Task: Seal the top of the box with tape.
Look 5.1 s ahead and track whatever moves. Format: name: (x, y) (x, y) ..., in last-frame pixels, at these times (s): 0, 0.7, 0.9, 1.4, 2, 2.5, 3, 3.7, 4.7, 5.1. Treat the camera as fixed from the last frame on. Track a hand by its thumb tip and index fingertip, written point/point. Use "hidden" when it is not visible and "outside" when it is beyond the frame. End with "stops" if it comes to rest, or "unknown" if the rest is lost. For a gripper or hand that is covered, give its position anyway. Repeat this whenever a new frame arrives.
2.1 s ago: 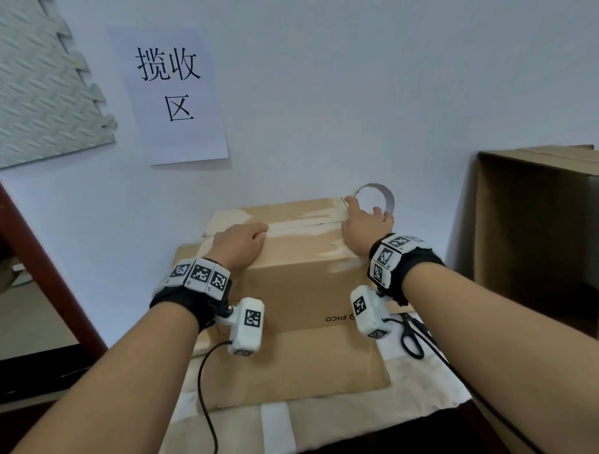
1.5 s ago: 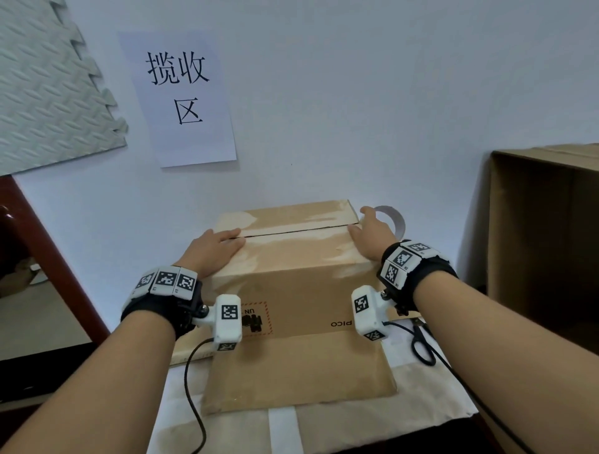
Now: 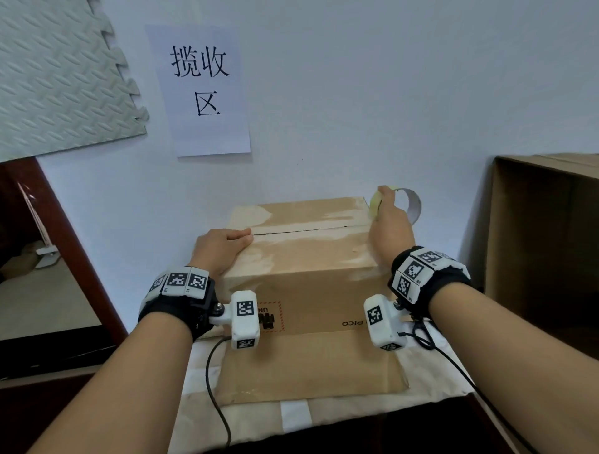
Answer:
yellowish tape roll: (398, 206) (329, 206) (329, 205) (329, 204) (266, 207) (265, 217) (265, 217) (260, 221) stops
left hand: (252, 234)/(250, 230) (250, 235)/(251, 234) (250, 235)/(252, 225) (247, 235)/(250, 227) (244, 231)/(245, 232) (231, 232)/(233, 222) (225, 229)/(236, 241) (222, 228)/(233, 231) (240, 208)/(237, 213) (242, 206)/(239, 211)
right hand: (385, 223)/(383, 188) (320, 233)/(302, 209) (319, 233)/(301, 208) (319, 231)/(304, 209) (277, 184)/(254, 185) (262, 191)/(249, 198) (257, 190)/(247, 197) (245, 196)/(237, 205) stops

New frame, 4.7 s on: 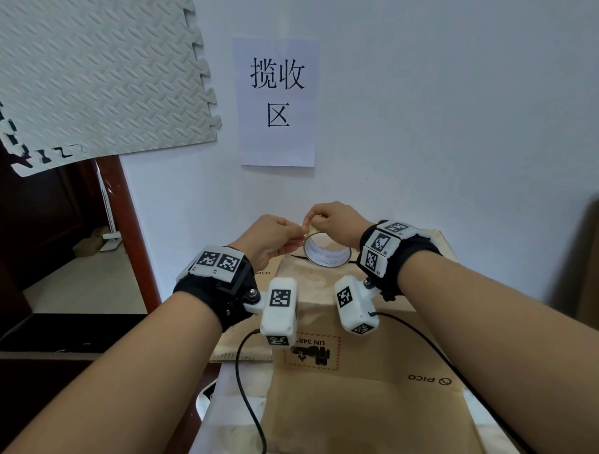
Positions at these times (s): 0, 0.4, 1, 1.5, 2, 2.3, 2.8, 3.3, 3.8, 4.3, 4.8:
yellowish tape roll: (328, 247) (328, 247) (323, 244) (322, 243) (321, 243) (322, 244) (348, 221) (332, 243) (326, 246) (324, 248) (317, 242)
left hand: (308, 229)/(304, 233) (310, 227)/(306, 232) (300, 225)/(299, 231) (300, 207)/(296, 216) (291, 204)/(289, 202) (295, 254)/(294, 243) (295, 251)/(296, 243) (294, 252)/(297, 245) (287, 204)/(293, 224) (298, 234)/(298, 238) (291, 238)/(294, 240)
right hand: (313, 218)/(304, 225) (313, 218)/(302, 225) (310, 216)/(318, 230) (311, 209)/(322, 230) (309, 211)/(310, 214) (312, 212)/(312, 215) (347, 186)/(346, 190) (316, 220)/(315, 221) (307, 222)/(306, 225) (296, 222)/(303, 217) (307, 210)/(320, 227)

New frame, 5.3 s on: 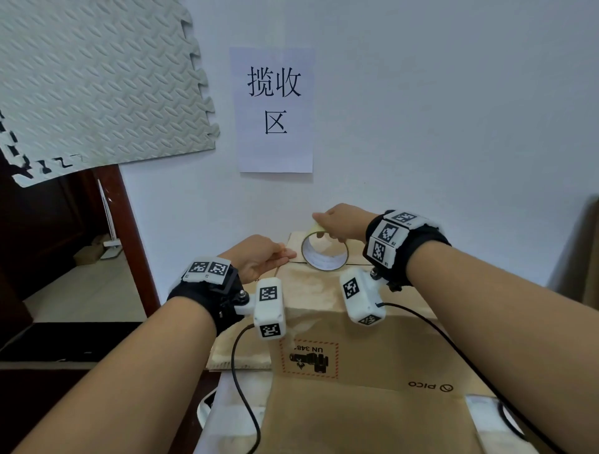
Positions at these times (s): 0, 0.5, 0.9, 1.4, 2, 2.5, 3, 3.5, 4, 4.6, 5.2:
yellowish tape roll: (325, 249) (312, 249) (303, 252) (306, 250) (319, 252) (307, 255) stops
left hand: (281, 246)/(287, 250) (275, 239)/(275, 251) (267, 247)/(266, 259) (266, 243)/(269, 253) (276, 245)/(280, 254) (270, 249)/(271, 260) (266, 249)/(268, 261) (278, 265)/(277, 275) (291, 268)/(295, 289) (280, 286)/(296, 273) (294, 272)/(303, 278)
right hand: (315, 217)/(329, 239) (314, 219)/(318, 236) (291, 225)/(295, 240) (298, 217)/(315, 239) (316, 218)/(322, 244) (293, 225)/(307, 250) (301, 225)/(315, 245) (299, 227)/(312, 248) stops

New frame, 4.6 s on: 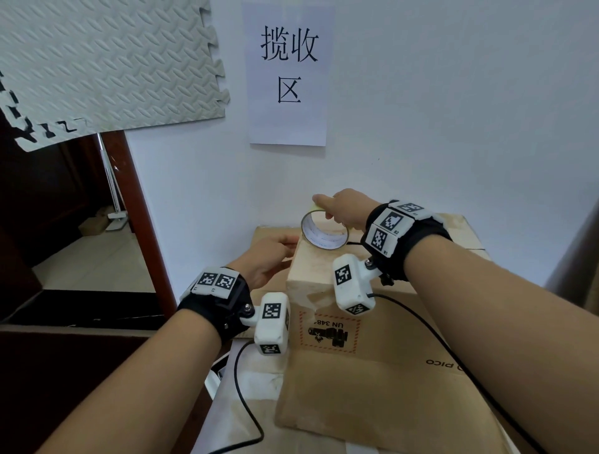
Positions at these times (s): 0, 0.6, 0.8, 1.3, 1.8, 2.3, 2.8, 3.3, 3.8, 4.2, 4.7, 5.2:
yellowish tape roll: (325, 227) (326, 230) (325, 230) (328, 229) (340, 218) stops
small PICO cardboard box: (381, 301) (381, 302) (380, 302) (383, 303) (383, 299) (392, 305) (380, 288) (378, 296) (389, 283) (390, 275) (381, 279) (385, 279)
left hand: (293, 259)/(310, 248) (309, 246)/(318, 252) (320, 257)/(322, 256) (316, 246)/(307, 229) (310, 243)/(301, 228) (318, 245)/(312, 232) (311, 226)/(312, 222) (303, 234)/(304, 224) (324, 188)/(329, 178) (333, 196)/(336, 186) (319, 212)/(318, 214) (440, 285)/(422, 248)
right hand: (317, 198)/(328, 222) (318, 200)/(330, 224) (320, 199)/(329, 225) (318, 194)/(328, 225) (383, 206)/(385, 204) (468, 257)/(464, 240) (466, 250)/(454, 232) (472, 259)/(463, 237) (501, 267)/(496, 240) (483, 267)/(484, 244) (467, 247)/(459, 239) (473, 246)/(461, 237)

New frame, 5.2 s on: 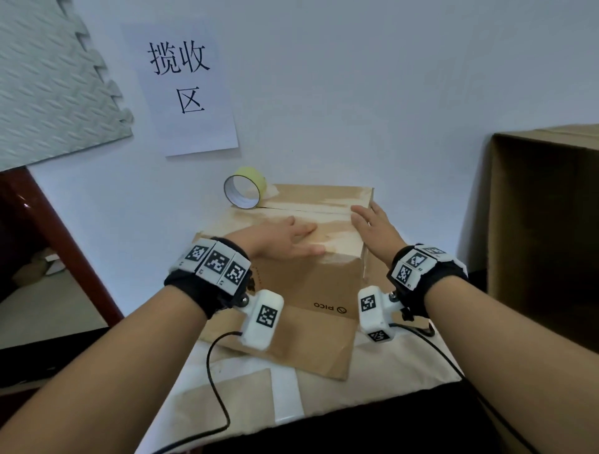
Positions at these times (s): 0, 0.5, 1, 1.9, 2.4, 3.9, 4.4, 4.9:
left hand: (323, 249)/(315, 222) (298, 234)/(285, 238) (318, 258)/(284, 238) (287, 256)/(263, 226) (287, 257)/(282, 229) (292, 259)/(291, 230) (295, 260)/(301, 233) (295, 259)/(303, 236)
right hand: (353, 212)/(350, 207) (332, 219)/(325, 222) (333, 213)/(344, 204) (340, 223)/(349, 215) (339, 229)/(352, 220) (318, 249)/(323, 230) stops

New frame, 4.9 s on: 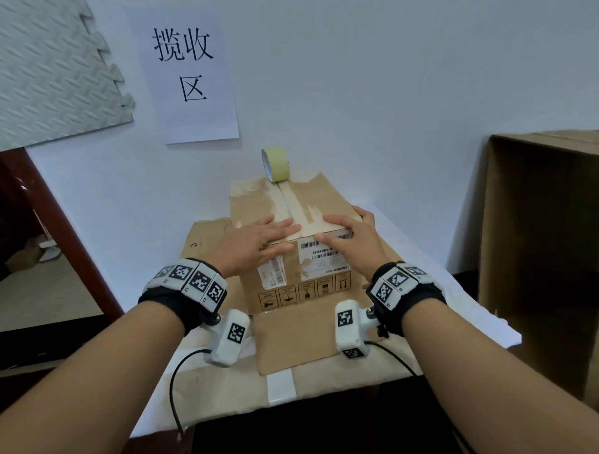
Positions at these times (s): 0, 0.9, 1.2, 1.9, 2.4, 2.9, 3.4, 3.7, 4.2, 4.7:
yellowish tape roll: (275, 165) (275, 165) (275, 165) (274, 165) (277, 169) (276, 173) (279, 180) (288, 184) (298, 192) (299, 193)
right hand: (315, 237)/(322, 219) (294, 161)/(296, 162) (287, 163)/(290, 162) (277, 170)/(279, 173) (286, 166)/(288, 163) (285, 175)/(285, 176) (287, 181)/(288, 179) (287, 173)/(287, 178) (302, 186)/(302, 200) (299, 184)/(307, 207)

